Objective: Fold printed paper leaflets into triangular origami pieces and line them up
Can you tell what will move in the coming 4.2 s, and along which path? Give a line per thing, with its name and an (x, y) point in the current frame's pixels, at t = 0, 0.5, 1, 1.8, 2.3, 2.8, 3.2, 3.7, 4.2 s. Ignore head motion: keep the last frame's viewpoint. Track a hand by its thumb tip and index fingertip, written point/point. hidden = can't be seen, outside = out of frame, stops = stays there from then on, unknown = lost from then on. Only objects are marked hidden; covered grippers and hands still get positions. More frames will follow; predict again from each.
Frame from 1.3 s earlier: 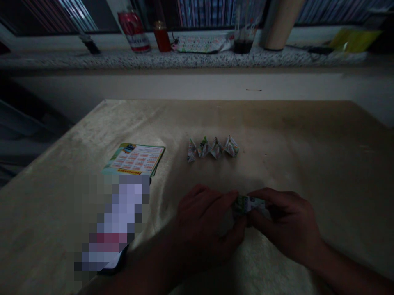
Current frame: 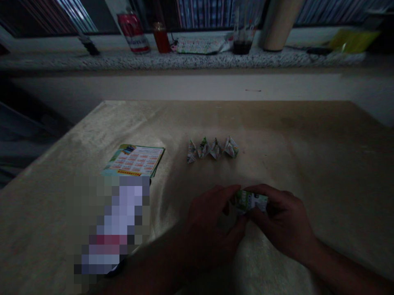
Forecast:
folded printed paper leaflet: (249, 202) (252, 207) (253, 213) (246, 195) (240, 200) (246, 211) (253, 224) (240, 194) (238, 192)
left hand: (241, 213)/(243, 191) (241, 214)/(241, 194) (239, 204)/(243, 205) (230, 187)/(233, 193) (227, 209)/(234, 185) (234, 214)/(247, 208) (240, 234)/(254, 223) (231, 203)/(233, 203) (231, 195)/(227, 204)
right hand: (249, 205)/(240, 203) (249, 210)/(239, 205) (251, 214)/(241, 208) (243, 205)/(245, 199) (256, 203)/(249, 199) (258, 211)/(253, 212) (264, 220)/(255, 221) (252, 204)/(252, 204) (247, 195)/(250, 206)

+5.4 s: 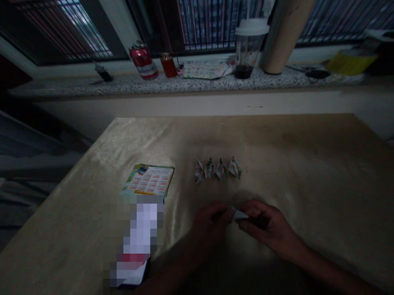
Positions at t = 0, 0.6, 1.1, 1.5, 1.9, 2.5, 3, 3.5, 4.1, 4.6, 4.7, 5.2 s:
folded printed paper leaflet: (238, 215) (230, 206) (230, 207) (237, 195) (243, 208) (240, 211) (237, 212) (241, 217) (244, 220) (248, 211) (248, 210) (245, 207)
left hand: (232, 211)/(234, 217) (225, 204)/(227, 208) (227, 204)/(227, 208) (235, 190)/(234, 197) (237, 207)/(239, 214) (240, 208)/(240, 214) (238, 208)/(230, 209) (243, 222)/(245, 216) (242, 223)/(246, 222) (238, 216)/(236, 221) (238, 215)/(236, 219) (238, 214)/(242, 218)
right hand: (239, 222)/(241, 219) (224, 218)/(230, 217) (266, 232)/(265, 230) (239, 196)/(240, 192) (234, 217)/(238, 221) (243, 216)/(244, 234) (245, 220)/(237, 213) (252, 217)/(248, 220) (248, 221)/(245, 223) (245, 217)/(245, 213) (243, 218)/(243, 218) (243, 215)/(244, 222)

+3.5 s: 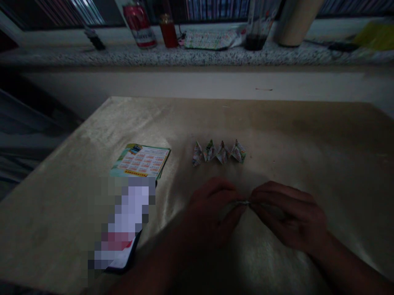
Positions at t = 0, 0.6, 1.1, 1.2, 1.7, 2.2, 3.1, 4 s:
folded printed paper leaflet: (243, 202) (245, 206) (251, 197) (250, 196) (247, 193) (244, 189) (240, 204) (240, 219)
left hand: (245, 209)/(248, 201) (243, 209)/(248, 208) (239, 202)/(237, 206) (239, 200)/(236, 204) (239, 200)/(243, 204) (236, 199)/(241, 196) (243, 206)/(243, 216) (241, 204)/(242, 212)
right hand: (254, 204)/(250, 206) (251, 207)/(247, 209) (247, 203)/(247, 200) (245, 205)/(245, 205) (244, 202)/(245, 209) (245, 195)/(240, 194) (244, 210)/(248, 220) (242, 213)/(249, 232)

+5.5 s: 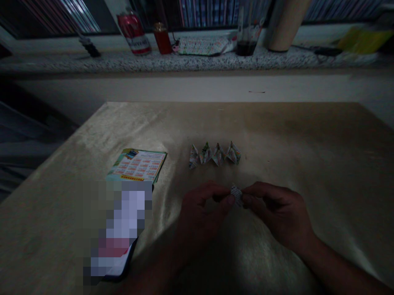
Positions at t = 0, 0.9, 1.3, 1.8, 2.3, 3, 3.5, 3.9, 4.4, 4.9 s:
folded printed paper leaflet: (236, 195) (236, 214) (236, 216) (233, 195) (234, 188) (238, 197) (234, 194) (235, 195) (237, 192) (240, 196)
left hand: (232, 198)/(234, 198) (232, 202)/(234, 203) (230, 198)/(231, 199) (235, 199)/(237, 203) (236, 201)/(236, 202) (232, 200)/(238, 188) (234, 200)/(234, 185) (235, 201)/(238, 186) (230, 206)/(233, 182) (230, 207)/(238, 185)
right hand: (241, 198)/(236, 198) (235, 205)/(235, 207) (234, 206)/(232, 208) (237, 200)/(238, 202) (241, 193)/(243, 185) (242, 204)/(229, 207) (236, 207)/(228, 200) (243, 201)/(239, 201) (246, 200)/(234, 197) (247, 207)/(240, 217)

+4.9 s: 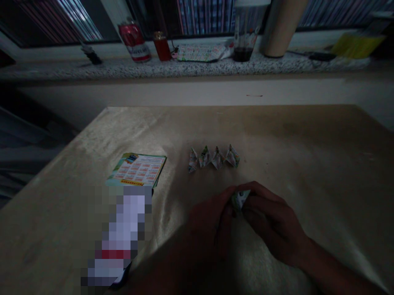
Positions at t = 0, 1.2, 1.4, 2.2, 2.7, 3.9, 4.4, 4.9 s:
folded printed paper leaflet: (240, 200) (244, 203) (244, 204) (247, 212) (244, 211) (250, 217) (249, 213) (245, 213)
left hand: (230, 211)/(238, 188) (242, 215)/(250, 218) (246, 219)/(250, 231) (252, 224)/(256, 247) (247, 213)/(250, 217) (259, 222)/(252, 226) (256, 224)/(249, 213) (258, 231)/(241, 200)
right hand: (247, 211)/(240, 221) (247, 216)/(250, 183) (252, 221)/(243, 194) (249, 202)/(251, 210) (246, 209)/(243, 207) (252, 205)/(264, 228) (252, 199)/(261, 228) (249, 200)/(258, 228)

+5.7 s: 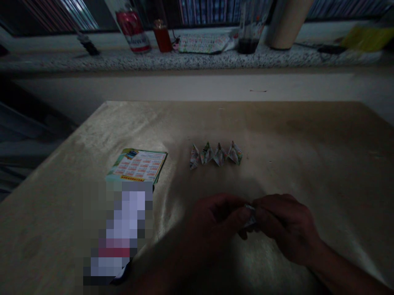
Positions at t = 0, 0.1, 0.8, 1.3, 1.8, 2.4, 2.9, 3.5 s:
folded printed paper leaflet: (250, 215) (250, 214) (245, 217) (241, 208) (240, 210) (239, 199) (240, 203) (243, 213)
left hand: (255, 211)/(253, 218) (254, 211)/(254, 227) (250, 206)/(244, 223) (241, 200)/(238, 214) (243, 201)/(236, 213) (248, 208)/(240, 203) (246, 206)/(240, 210) (247, 207)/(243, 213)
right hand: (254, 214)/(255, 237) (252, 211)/(258, 237) (246, 212)/(263, 235) (240, 207)/(251, 227) (240, 208)/(250, 230) (244, 201)/(244, 224) (243, 202)/(245, 227) (244, 209)/(251, 233)

